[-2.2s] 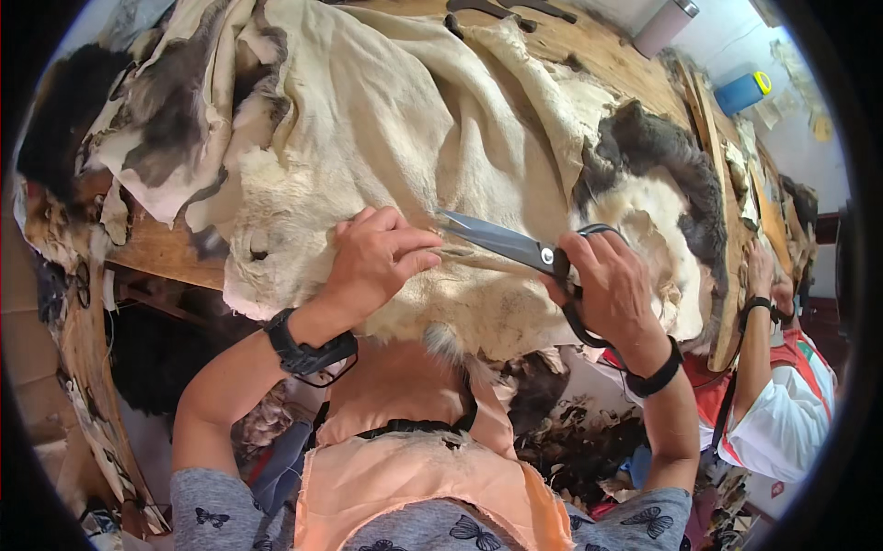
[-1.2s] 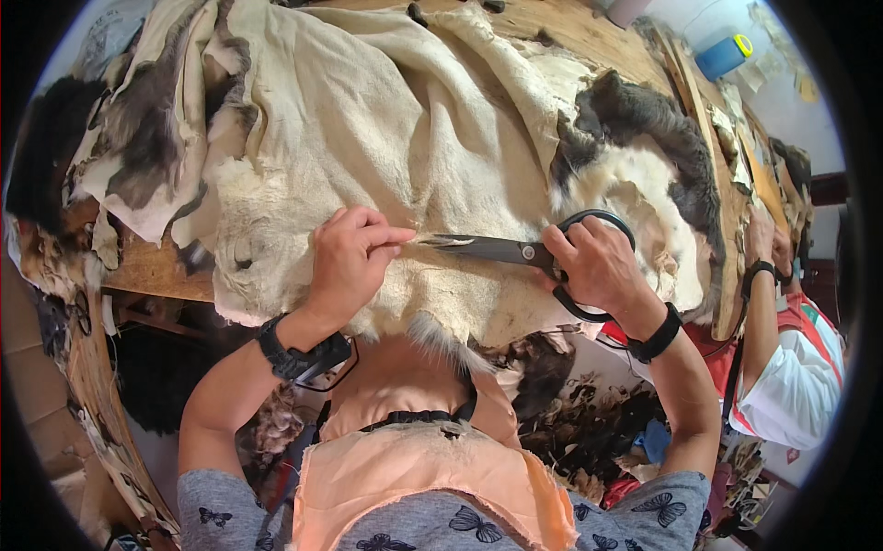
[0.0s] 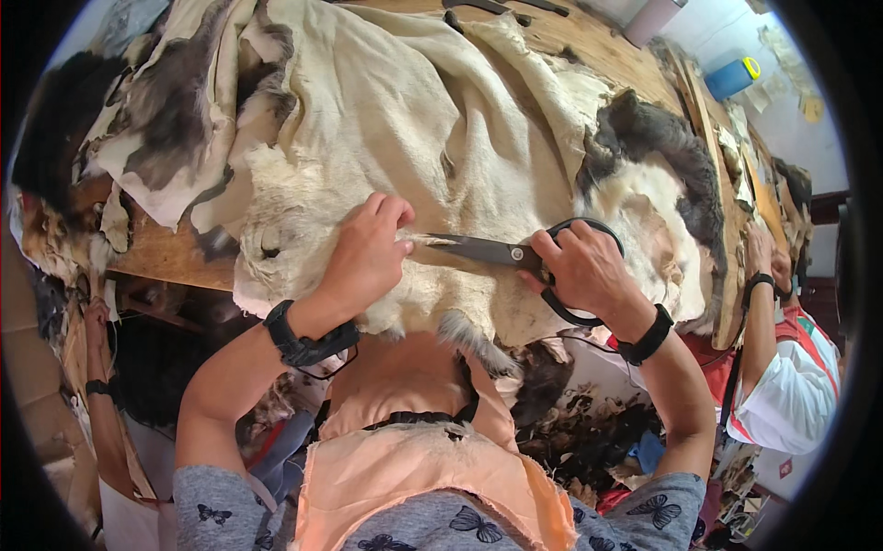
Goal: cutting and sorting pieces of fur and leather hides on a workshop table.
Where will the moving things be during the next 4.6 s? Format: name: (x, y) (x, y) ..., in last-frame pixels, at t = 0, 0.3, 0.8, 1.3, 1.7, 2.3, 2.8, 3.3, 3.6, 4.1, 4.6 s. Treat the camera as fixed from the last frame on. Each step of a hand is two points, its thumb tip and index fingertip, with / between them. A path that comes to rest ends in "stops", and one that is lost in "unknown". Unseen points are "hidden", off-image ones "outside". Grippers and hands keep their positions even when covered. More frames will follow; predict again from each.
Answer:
large black-handled scissors: (517, 253) (541, 253) (588, 253) (619, 231) (665, 227) (407, 377) (394, 342) (449, 340) (468, 321) (471, 277) (460, 261)
large cream hide with dark fur: (414, 179) (404, 182) (408, 175) (428, 174) (458, 174) (450, 157) (465, 156) (454, 155) (472, 152) (463, 136) (465, 131)
left hand: (406, 243)/(405, 219) (404, 242)/(400, 219) (269, 243)/(255, 219) (312, 259)/(298, 253) (359, 281)/(356, 275) (375, 275)/(370, 273) (371, 283)/(371, 278) (365, 287)/(374, 281) (364, 271)/(374, 261) (375, 278)/(380, 271) (375, 280)/(378, 282)
right hand: (527, 276)/(545, 247) (548, 282)/(561, 261) (598, 269)/(609, 246) (641, 249)/(634, 219) (662, 240)/(680, 224) (406, 388)/(395, 393) (399, 346)/(374, 360) (426, 345)/(452, 350) (440, 335)/(485, 329) (449, 305)/(489, 274) (437, 293)/(476, 258)

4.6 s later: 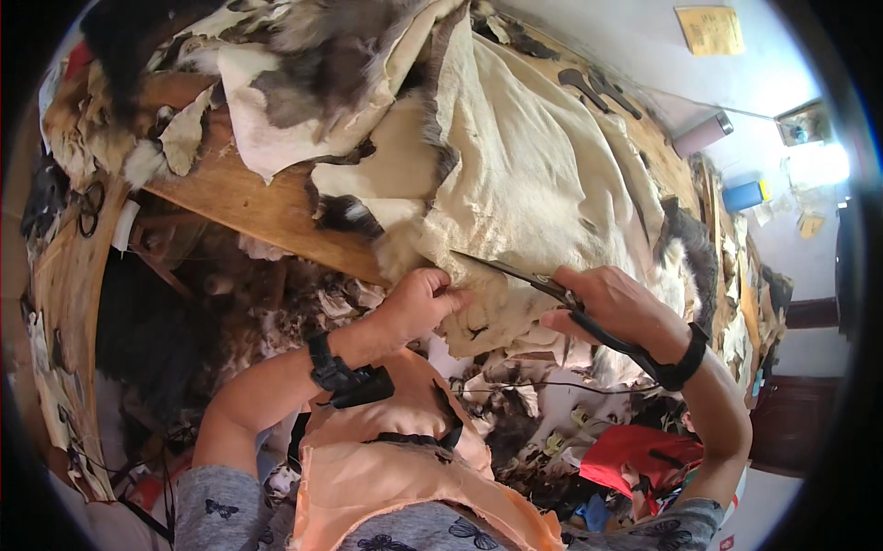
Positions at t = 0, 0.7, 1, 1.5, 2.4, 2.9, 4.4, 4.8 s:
large black-handled scissors: (566, 298) (513, 265) (514, 290) (522, 340) (445, 335) (513, 423) (560, 458) (584, 427)
large cream hide with dark fur: (538, 193) (541, 179) (538, 190) (531, 207) stops
small cream hide scrap: hidden (470, 304) (459, 305) (424, 296) (408, 242) (485, 341) hidden hidden
left hand: (466, 297)/(463, 300) (463, 310)/(449, 316) (456, 314)/(430, 324) (416, 300)/(414, 293) (414, 237)/(420, 230) (495, 336)/(500, 331) (517, 403)/(520, 393) (439, 280)/(438, 270)
right hand: (548, 318)/(571, 299) (525, 296)/(546, 266) (523, 319)/(544, 297) (527, 369)/(551, 332) (457, 349)/(467, 348) (509, 441)/(515, 434) (553, 456)/(564, 461) (573, 431)/(583, 427)

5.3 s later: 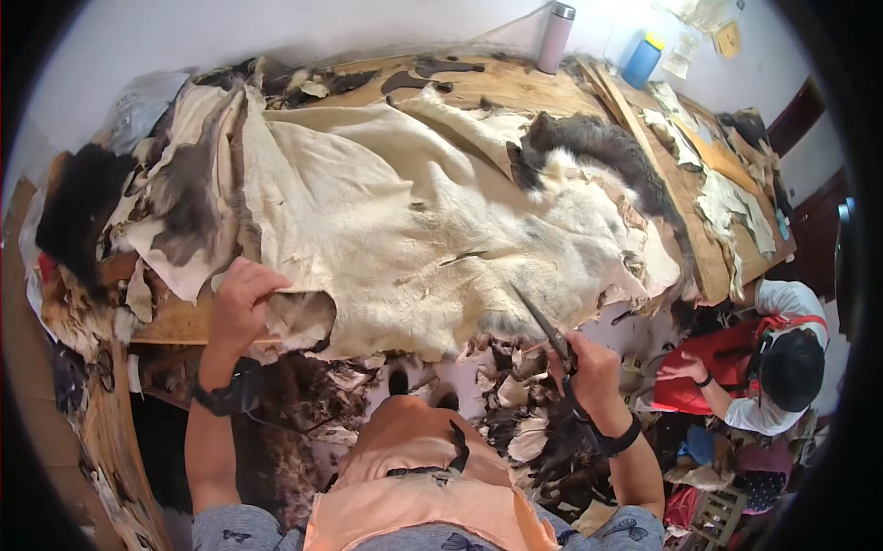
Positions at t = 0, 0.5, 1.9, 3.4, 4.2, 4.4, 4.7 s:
large black-handled scissors: (561, 350) (541, 338) (609, 227) (652, 215) (647, 306) (648, 281) (595, 173)
large cream hide with dark fur: (414, 234) (408, 246) (422, 235) (350, 194) (430, 259) (475, 235) (475, 235)
left hand: (264, 293)/(280, 280) (296, 305)/(299, 284) (342, 327)/(340, 316) (134, 251)/(139, 225) (263, 371)/(254, 383) (282, 351)/(267, 363) (449, 304)/(440, 286)
right hand: (554, 354)/(567, 343) (538, 346)/(548, 335) (606, 247)/(618, 229) (664, 238)/(663, 207) (643, 318)/(651, 299) (633, 284)/(647, 270) (585, 187)/(600, 167)

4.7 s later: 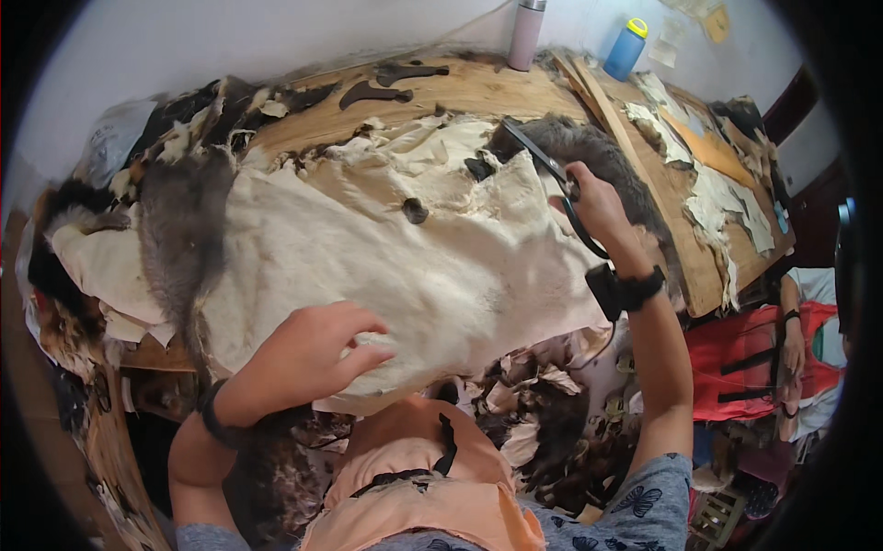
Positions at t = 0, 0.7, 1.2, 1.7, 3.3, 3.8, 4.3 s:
large black-handled scissors: (566, 185) (569, 189) (587, 183) (504, 379) (526, 345) (522, 309) (509, 379)
large cream hide with dark fur: (400, 275) (423, 278) (418, 282) (422, 287) (404, 289) (407, 290) (411, 290)
left hand: (384, 348)/(378, 327) (413, 277)/(399, 209) (434, 230)/(427, 208) (426, 199)/(424, 212) (397, 302)/(405, 297) (391, 309)/(399, 306) (394, 304)/(397, 309)
right hand: (554, 201)/(572, 178) (567, 199)/(573, 180) (573, 190)/(586, 169) (533, 378)/(521, 357) (506, 335)/(530, 349) (507, 308)/(537, 314) (488, 383)/(507, 377)

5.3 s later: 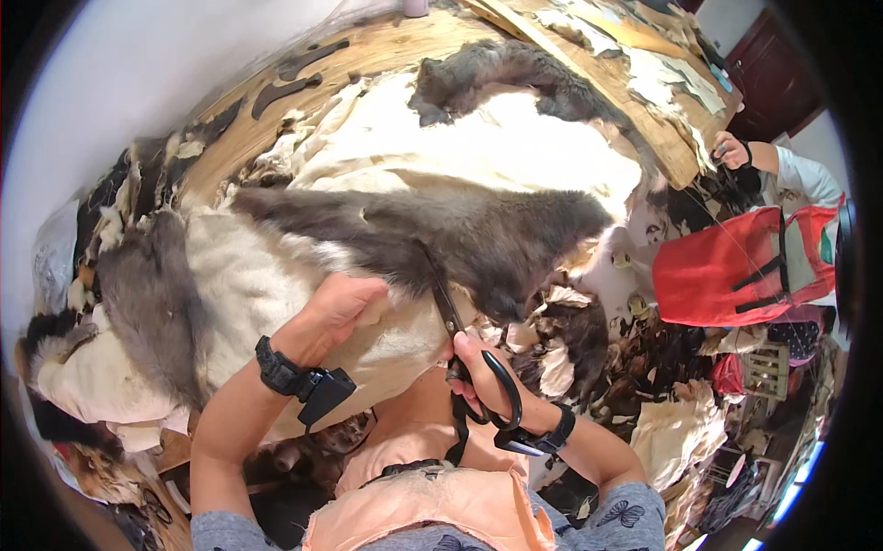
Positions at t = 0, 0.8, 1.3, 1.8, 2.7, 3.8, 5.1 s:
large black-handled scissors: (454, 328) (477, 356) (498, 366) (471, 332) (464, 313) (469, 306) (501, 272)
large cream hide with dark fur: (379, 262) (415, 273) (430, 283) (421, 283) (426, 267) (437, 248) (407, 253)
left hand: (383, 291)/(389, 294) (392, 251)/(392, 229) (438, 259)/(425, 248) (437, 259)/(436, 221) (423, 258)/(409, 216) (409, 261)/(402, 215) (403, 230)/(404, 166)
right hand: (459, 335)/(450, 361) (468, 370)/(473, 354) (490, 377)/(489, 372) (470, 341)/(451, 349) (467, 308)/(445, 333) (468, 308)/(465, 331) (511, 275)/(511, 305)

